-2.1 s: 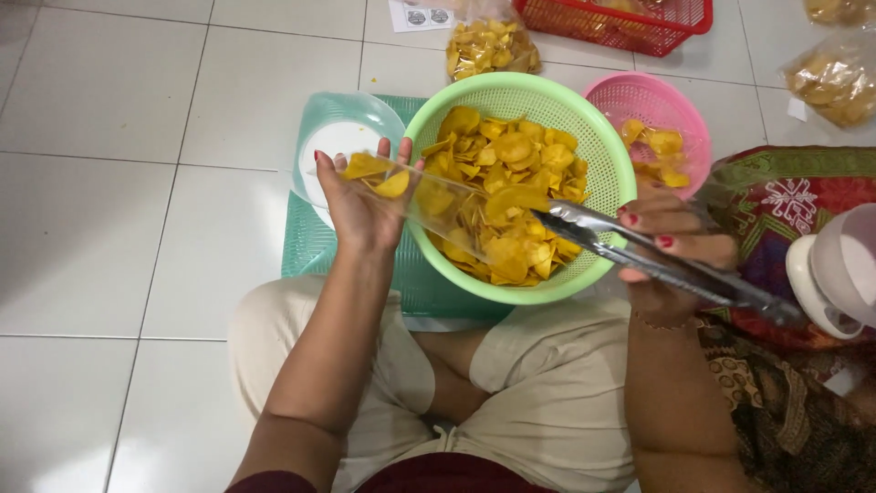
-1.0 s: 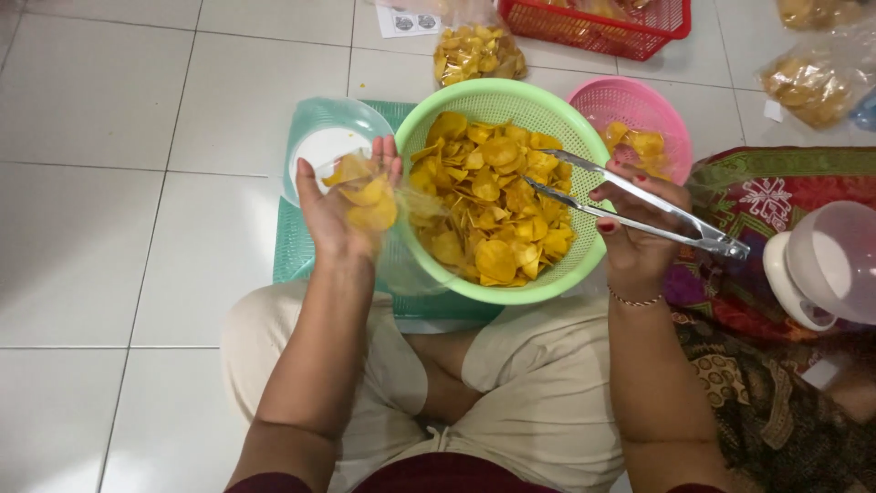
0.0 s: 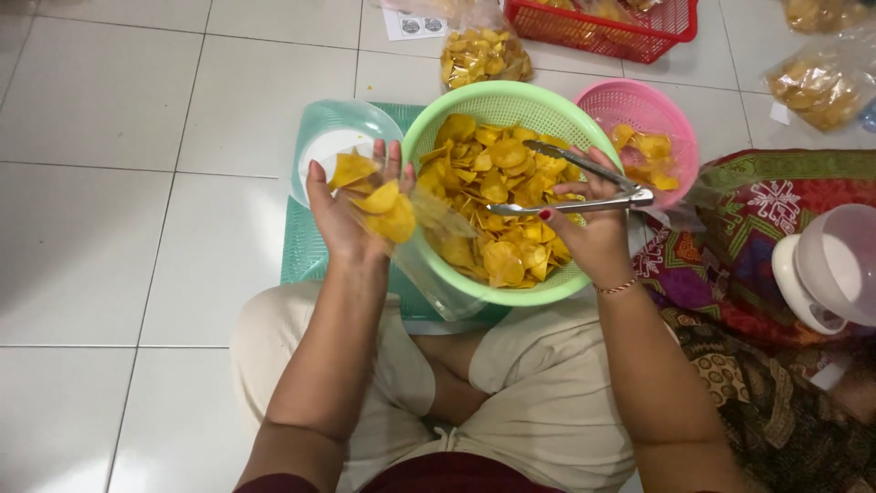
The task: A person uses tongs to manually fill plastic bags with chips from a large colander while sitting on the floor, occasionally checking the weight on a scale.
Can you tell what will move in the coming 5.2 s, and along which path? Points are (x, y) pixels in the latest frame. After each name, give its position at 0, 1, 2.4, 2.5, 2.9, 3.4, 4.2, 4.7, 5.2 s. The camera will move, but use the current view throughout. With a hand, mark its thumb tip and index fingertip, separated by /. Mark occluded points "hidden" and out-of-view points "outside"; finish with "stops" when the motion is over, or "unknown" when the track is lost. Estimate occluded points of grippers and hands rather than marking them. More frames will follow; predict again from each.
metal tongs: (578, 189) (582, 185) (632, 174) (644, 172) (669, 197) (593, 224) (560, 249) (556, 250) (521, 258)
clear plastic bag with chips: (394, 222) (368, 214) (375, 215) (377, 215) (398, 207) (430, 208) (438, 198) (436, 197) (429, 188)
left hand: (307, 162)/(362, 149) (284, 166)/(340, 146) (293, 166)/(343, 147) (293, 166)/(341, 147) (299, 172)/(334, 145) (339, 167)/(341, 148) (383, 172)/(390, 147) (386, 178)/(364, 154) (413, 183)/(401, 157)
right hand: (539, 205)/(594, 147) (545, 194)/(571, 170) (600, 182)/(613, 173) (610, 173)/(626, 171) (646, 219)/(653, 186) (569, 238)/(574, 213) (525, 262)/(549, 229) (524, 255)/(552, 233) (497, 261)/(513, 247)

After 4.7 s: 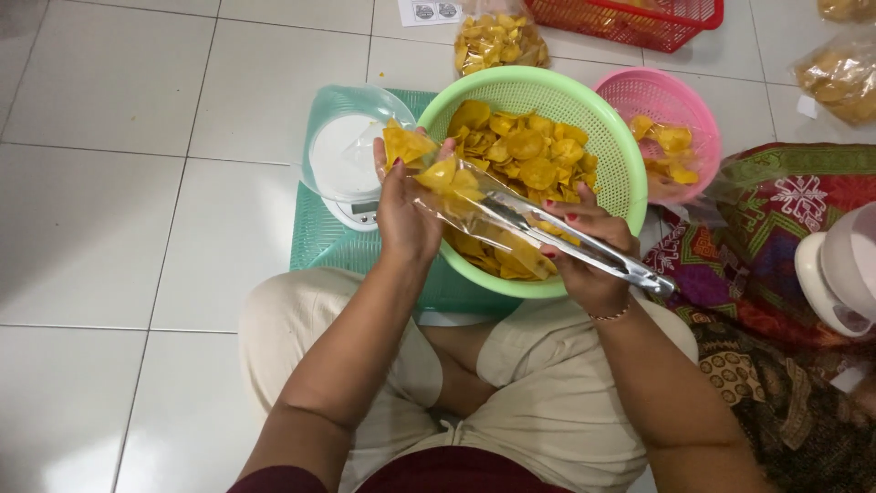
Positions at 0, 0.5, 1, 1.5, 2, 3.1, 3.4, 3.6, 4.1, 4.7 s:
metal tongs: (572, 242) (536, 250) (534, 254) (574, 243) (588, 252) (624, 165) (586, 170) (587, 169) (632, 157) (618, 165)
clear plastic bag with chips: (449, 186) (443, 177) (444, 178) (433, 178) (429, 171) (423, 186) stops
left hand: (399, 166)/(378, 141) (427, 171)/(414, 144) (432, 176)/(417, 149) (407, 161)/(397, 136) (354, 142)/(392, 121) (364, 141)/(402, 134) (370, 143)/(404, 136) stops
right hand: (539, 247)/(568, 225) (511, 253)/(527, 238) (508, 257)/(528, 235) (535, 251)/(571, 225) (546, 255)/(572, 232) (584, 178)/(628, 141) (550, 189)/(599, 141) (557, 185)/(596, 146) (594, 163)/(639, 143) (595, 178)/(617, 149)

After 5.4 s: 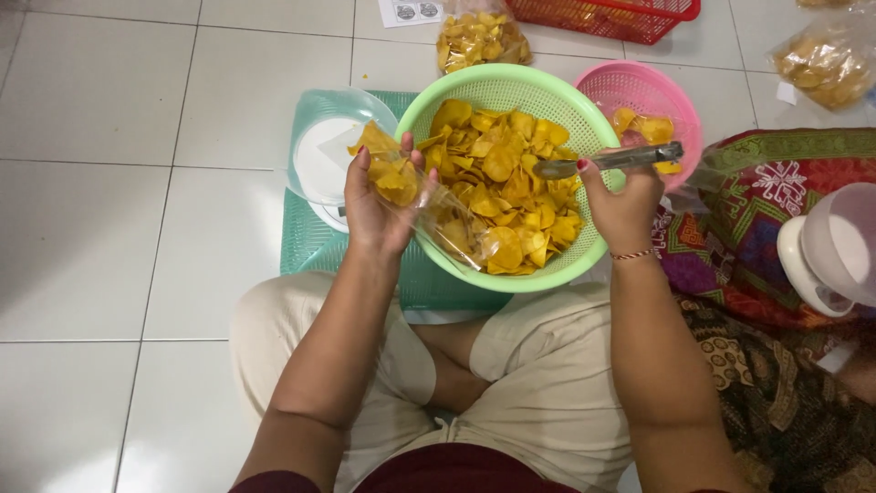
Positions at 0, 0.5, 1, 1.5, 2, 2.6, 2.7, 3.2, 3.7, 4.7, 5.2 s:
metal tongs: (609, 160) (656, 191) (535, 278) (522, 264) (525, 260) (521, 256) (521, 257) (552, 254) (550, 260) (505, 258) (417, 213)
clear plastic bag with chips: (411, 185) (408, 187) (418, 190) (425, 191) (430, 192) (445, 189) (444, 190) (387, 163) (392, 166) (341, 182) (348, 154)
left hand: (359, 149)/(389, 140) (347, 148)/(388, 137) (366, 149)/(402, 133) (386, 158)/(413, 137) (394, 158)/(420, 137) (435, 175)/(417, 155) (443, 181)/(448, 157) (339, 138)/(369, 118) (347, 135)/(358, 128) (217, 205)/(202, 187) (238, 208)/(226, 194)
right hand: (582, 163)/(600, 158) (653, 198)/(660, 178) (510, 284)/(529, 271) (498, 273)/(516, 254) (502, 272)/(523, 251) (502, 246)/(515, 240) (501, 245)/(510, 241) (517, 269)/(556, 240) (515, 266)/(544, 245) (465, 288)/(506, 232) (393, 204)/(406, 196)

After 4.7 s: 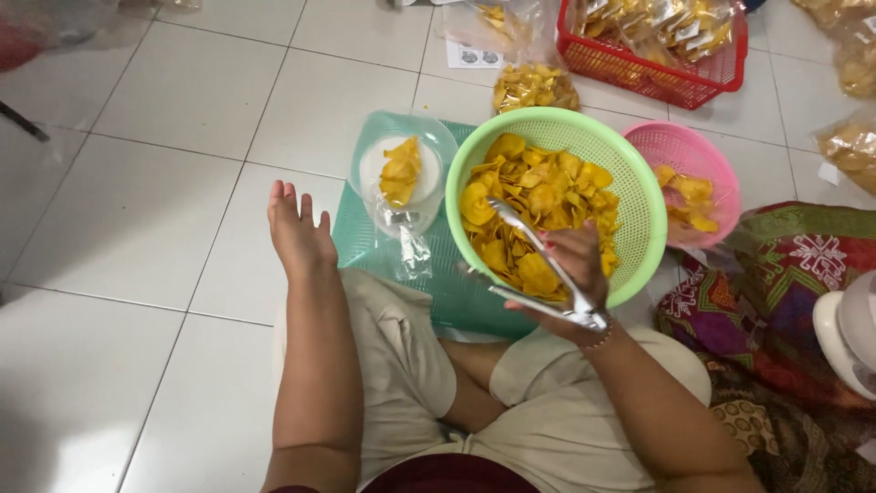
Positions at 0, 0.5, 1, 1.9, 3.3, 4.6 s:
metal tongs: (541, 274) (467, 223) outside (783, 282) (765, 334) (821, 365)
clear plastic bag with chips: (402, 189) (411, 166) (780, 123) (684, 198) stops
empty clear plastic bag: hidden hidden hidden hidden (432, 176) (578, 251)
left hand: (283, 200)/(271, 184) (299, 206)/(289, 193) (296, 208)/(292, 193) (303, 211)/(293, 195) (416, 225)/(414, 219) (528, 260)/(540, 271)
right hand: (499, 298)/(544, 250) (447, 212)/(459, 207) outside (757, 281)/(755, 276) (730, 314)/(730, 317) (780, 351)/(796, 352)

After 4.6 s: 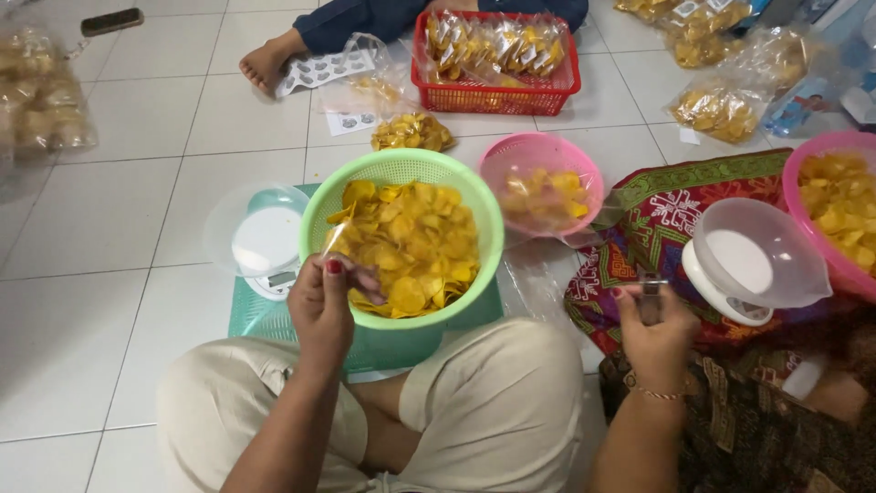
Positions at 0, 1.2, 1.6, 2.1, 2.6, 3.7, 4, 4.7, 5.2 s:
metal tongs: (650, 299) (426, 252) (408, 237) (411, 245) (398, 262) (397, 267) (389, 280) (393, 266) (402, 252)
empty clear plastic bag: (376, 246) (382, 189) (377, 210) (376, 207) (361, 218) (322, 244) (341, 242) (358, 238) (362, 203)
left hand: (328, 263)/(349, 271) (370, 238)/(355, 250) (388, 258)/(385, 241) (385, 262)/(385, 237) (387, 265)/(366, 225) (388, 283)/(367, 281) (376, 272)/(351, 273) (366, 254)/(366, 254) (345, 244)/(345, 226)
right hand: (619, 296)/(629, 293) (411, 274)/(411, 256) (378, 262)/(394, 241) (399, 252)/(402, 253) (392, 259)/(400, 266) (391, 261)/(389, 261) (381, 276)/(372, 264) (400, 261)/(385, 251) (415, 248)/(385, 213)

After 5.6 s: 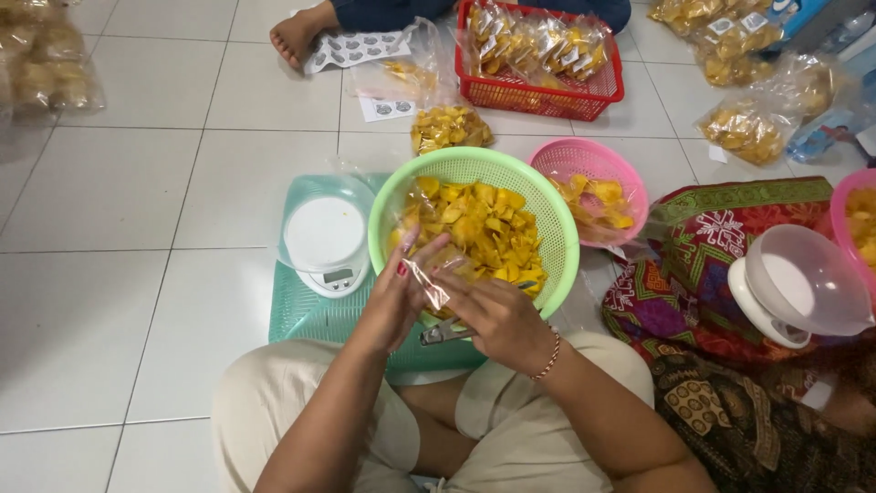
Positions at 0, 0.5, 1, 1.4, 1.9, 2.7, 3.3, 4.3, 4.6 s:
metal tongs: (449, 330) (484, 310) (486, 318) (486, 320) (483, 326) (507, 305) (499, 258) (555, 216) (549, 228)
empty clear plastic bag: (404, 233) (321, 216) (358, 227) (370, 225) (366, 231) (359, 248) (365, 266) (354, 256) (356, 257)
left hand: (402, 264)/(416, 224) (372, 275)/(385, 233) (383, 273)/(405, 230) (389, 279)/(396, 230) (388, 280)/(399, 233) (356, 253)/(348, 217) (341, 254)/(353, 224) (340, 254)/(357, 226) (344, 253)/(363, 227)
right hand: (459, 302)/(424, 282) (457, 321)/(438, 262) (472, 335)/(447, 259) (474, 337)/(451, 253) (474, 343)/(444, 258) (536, 285)/(464, 264) (484, 238)/(508, 222) (524, 228)/(545, 203) (519, 228)/(533, 216)

